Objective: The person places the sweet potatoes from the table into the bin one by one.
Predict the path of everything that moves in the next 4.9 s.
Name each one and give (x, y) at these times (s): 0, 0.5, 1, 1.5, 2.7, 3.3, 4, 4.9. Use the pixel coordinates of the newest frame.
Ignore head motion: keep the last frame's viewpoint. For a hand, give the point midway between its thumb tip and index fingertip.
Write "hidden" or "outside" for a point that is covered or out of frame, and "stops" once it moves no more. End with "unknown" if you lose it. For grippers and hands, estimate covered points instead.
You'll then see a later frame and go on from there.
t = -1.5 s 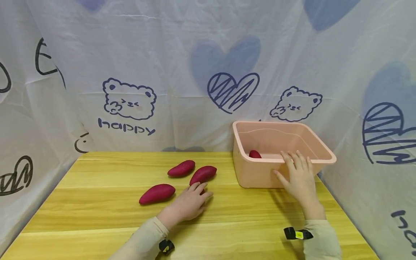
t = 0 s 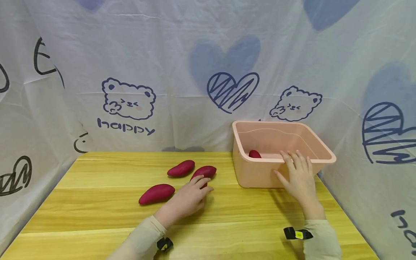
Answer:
purple-red sweet potato: (202, 186) (204, 181) (206, 175) (209, 168) (223, 146) (231, 138) (240, 133) (247, 129)
left hand: (207, 189) (207, 185) (209, 180) (213, 172) (227, 152) (235, 145) (242, 140) (249, 138)

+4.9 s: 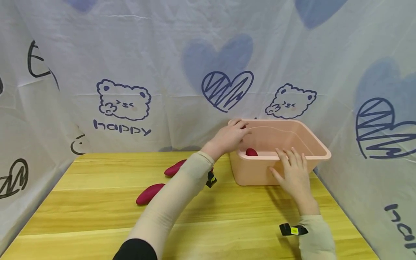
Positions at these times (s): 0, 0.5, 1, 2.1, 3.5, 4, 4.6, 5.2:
purple-red sweet potato: (242, 128) (246, 127) (249, 128) (254, 131) hidden hidden hidden hidden
left hand: (244, 136) (249, 135) (252, 136) (256, 139) (256, 139) (255, 137) (248, 136) (231, 143)

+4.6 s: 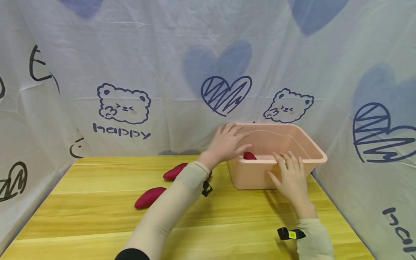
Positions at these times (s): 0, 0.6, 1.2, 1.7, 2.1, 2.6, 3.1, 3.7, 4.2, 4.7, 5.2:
purple-red sweet potato: (150, 197) (150, 197) (150, 197) (150, 197) (150, 197) (150, 197) (150, 197) (164, 195) (165, 193) (165, 183) (167, 176)
left hand: (247, 139) (230, 147) (216, 163) (203, 174) (193, 182) (182, 186) (173, 187) (170, 190) (169, 191) (171, 180) (174, 177)

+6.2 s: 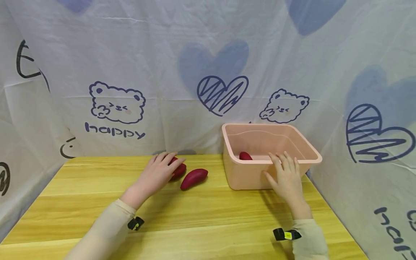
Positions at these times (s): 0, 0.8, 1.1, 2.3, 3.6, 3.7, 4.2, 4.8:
purple-red sweet potato: (173, 163) (192, 149) (197, 143) (230, 136) (251, 138) (252, 138) (253, 140) (256, 143)
left hand: (181, 163) (196, 148) (202, 144) (230, 136) (252, 138) (252, 138) (252, 139) (255, 142)

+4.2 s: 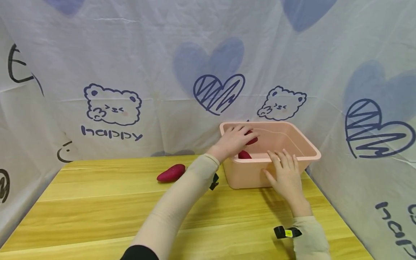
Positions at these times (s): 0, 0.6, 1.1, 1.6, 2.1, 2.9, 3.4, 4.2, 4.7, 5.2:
purple-red sweet potato: (251, 139) (254, 141) (246, 155) stops
left hand: (250, 137) (253, 140) (252, 141) (251, 140) (248, 137) (233, 138) (222, 146) (217, 163) (214, 171) (209, 178)

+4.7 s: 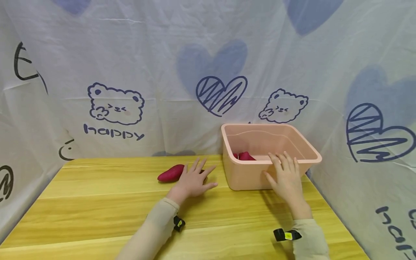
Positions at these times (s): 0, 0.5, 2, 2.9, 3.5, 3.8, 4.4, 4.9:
purple-red sweet potato: (200, 173) (200, 173) (199, 173) (199, 167) (201, 160) (202, 155) (206, 147) (211, 139)
left hand: (214, 172) (210, 179) (205, 176) (204, 167) (206, 162) (207, 158) (210, 150) (213, 143)

